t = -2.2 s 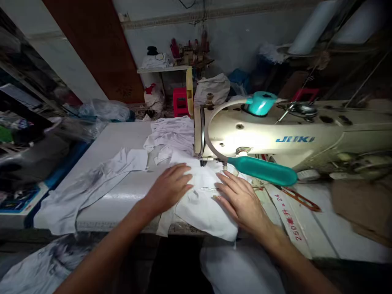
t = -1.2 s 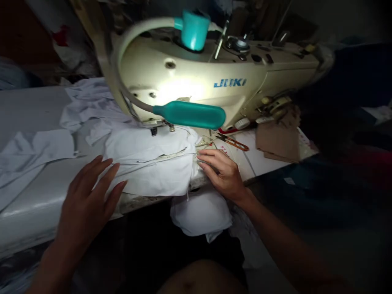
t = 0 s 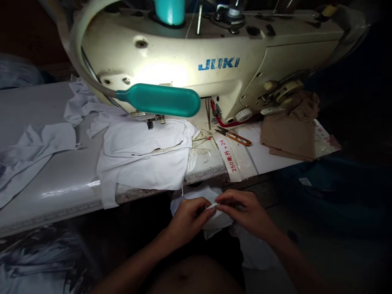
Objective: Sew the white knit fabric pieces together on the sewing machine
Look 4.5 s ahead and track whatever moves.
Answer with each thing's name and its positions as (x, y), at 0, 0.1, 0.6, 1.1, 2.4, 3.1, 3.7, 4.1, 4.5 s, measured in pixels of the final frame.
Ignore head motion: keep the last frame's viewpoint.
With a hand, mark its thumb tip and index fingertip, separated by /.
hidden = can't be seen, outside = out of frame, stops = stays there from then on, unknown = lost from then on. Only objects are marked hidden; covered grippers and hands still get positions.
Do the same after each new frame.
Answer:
large white knit garment piece: (146, 155) (146, 155) (146, 155) (146, 155) (151, 164) (152, 163) (146, 167) stops
small white knit fabric panel: (205, 212) (201, 214) (181, 229) hidden (90, 151) (90, 154) (88, 154) (86, 151) (84, 148)
left hand: (217, 211)/(212, 217) (205, 208)/(205, 213) (160, 212)/(162, 216) unknown
right hand: (218, 206)/(217, 204) (206, 204)/(204, 201) (198, 222)/(201, 222) (184, 154)/(182, 153) unknown

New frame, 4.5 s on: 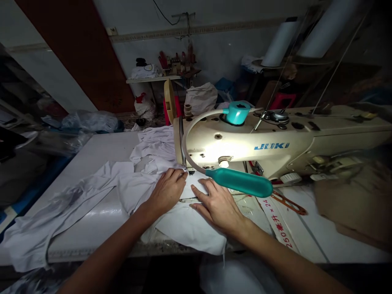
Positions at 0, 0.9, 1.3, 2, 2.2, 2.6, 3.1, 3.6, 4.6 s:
large white knit garment piece: (187, 214) (185, 210) (185, 210) (196, 207) (195, 206) (197, 207) (193, 209) (189, 210) (189, 207)
small white knit fabric panel: (142, 188) (141, 184) (142, 184) (147, 186) (150, 183) (145, 185) stops
left hand: (183, 182)/(188, 179) (180, 176)/(187, 170) (180, 176)/(186, 170) (180, 189)/(190, 181) (179, 188)/(190, 181) (181, 190)/(191, 181) (181, 187)/(191, 181) (181, 189)/(190, 181) (181, 184)/(190, 176)
right hand: (194, 204)/(192, 188) (193, 199)/(191, 183) (193, 198)/(190, 181) (248, 207)/(242, 198) (316, 202)/(310, 188) (303, 202)/(305, 180) (225, 205)/(214, 194) (195, 203)/(192, 188) (197, 195)/(193, 181)

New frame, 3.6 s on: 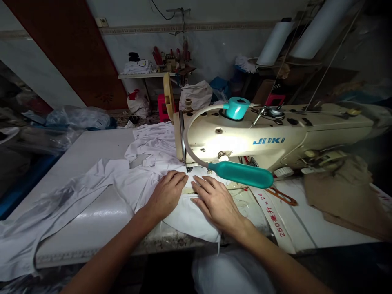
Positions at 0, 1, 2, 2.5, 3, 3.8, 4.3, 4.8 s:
large white knit garment piece: (189, 206) (189, 203) (201, 209) (212, 206) (206, 208) (196, 203) (203, 208) (201, 197)
small white knit fabric panel: (142, 185) (142, 182) (148, 192) (155, 200) (153, 204) (180, 205) (183, 204) (178, 205)
left hand: (180, 185)/(189, 177) (180, 180)/(189, 172) (197, 199)/(195, 183) (205, 197)/(196, 180) (196, 206)/(194, 191) (159, 233)/(166, 239) (165, 230)/(175, 229) (171, 236)/(181, 232)

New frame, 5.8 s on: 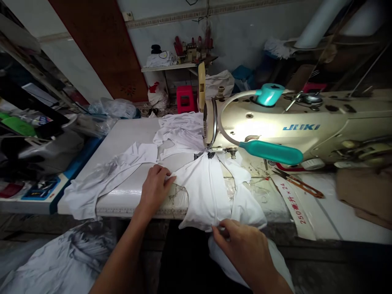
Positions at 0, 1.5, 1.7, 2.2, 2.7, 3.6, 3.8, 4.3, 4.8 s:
large white knit garment piece: (227, 188) (224, 182) (224, 183) (221, 184) (222, 181) (222, 178) (221, 175) (213, 174) (208, 178)
small white knit fabric panel: (201, 192) (204, 184) (204, 183) (203, 186) (202, 184) (200, 172) (201, 173) (196, 164) (191, 159)
left hand: (173, 175)/(170, 174) (218, 221)/(225, 213) (218, 224)/(226, 214) (197, 203)/(195, 201) (194, 201)/(198, 199) (210, 182)/(217, 177) (209, 196)/(216, 188) (206, 185)/(212, 174) (199, 173)/(210, 170)
right hand: (218, 224)/(225, 235) (236, 213)/(228, 208) (232, 213)/(224, 204) (232, 214)/(218, 204) (230, 215)/(217, 205) (222, 209)/(215, 196) (221, 208)/(215, 192) (215, 189)/(211, 175) (214, 184)/(212, 172)

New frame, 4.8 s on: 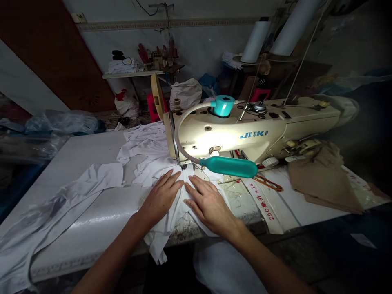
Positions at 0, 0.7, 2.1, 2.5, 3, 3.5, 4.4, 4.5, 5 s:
large white knit garment piece: (183, 194) (187, 192) (174, 200) (170, 195) (174, 191) (179, 191) (182, 197) (182, 196) (180, 199)
left hand: (173, 190)/(184, 184) (170, 218)/(179, 215) (187, 241)/(195, 245) (177, 226)/(182, 212) (183, 226)/(180, 225) (181, 226)/(182, 228) (189, 235)/(196, 232) (190, 236)/(197, 233) (185, 246)/(197, 231)
right hand: (189, 201)/(186, 187) (209, 228)/(206, 214) (191, 191)/(180, 183) (189, 201)/(184, 198) (192, 219)/(184, 217) (194, 222)/(187, 216) (205, 242)/(200, 236) (205, 241)/(200, 235) (209, 241)/(200, 235)

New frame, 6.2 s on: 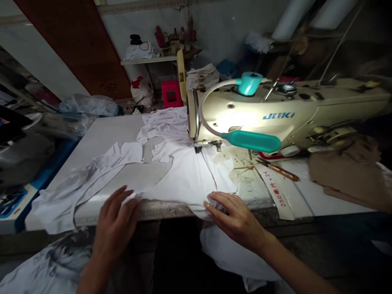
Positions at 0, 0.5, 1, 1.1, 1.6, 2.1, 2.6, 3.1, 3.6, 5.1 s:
large white knit garment piece: (190, 176) (194, 167) (195, 167) (195, 166) (190, 160) (188, 160) (183, 152) (179, 149) (178, 146) (178, 151)
left hand: (138, 205)/(140, 198) (198, 186)/(204, 175) (198, 187)/(203, 183) (197, 191)/(203, 185) (195, 183)/(200, 178) (192, 180)/(198, 177) (186, 167)/(197, 163) (183, 159)/(195, 156) (184, 154)/(193, 152) (185, 169)/(193, 158)
right hand: (217, 213)/(205, 205) (215, 214)/(206, 205) (210, 205)/(203, 191) (209, 203)/(203, 189) (201, 187)/(199, 174) (201, 182)/(199, 170) (197, 169)/(197, 157) (203, 166)/(199, 159) (203, 168)/(199, 158) unknown

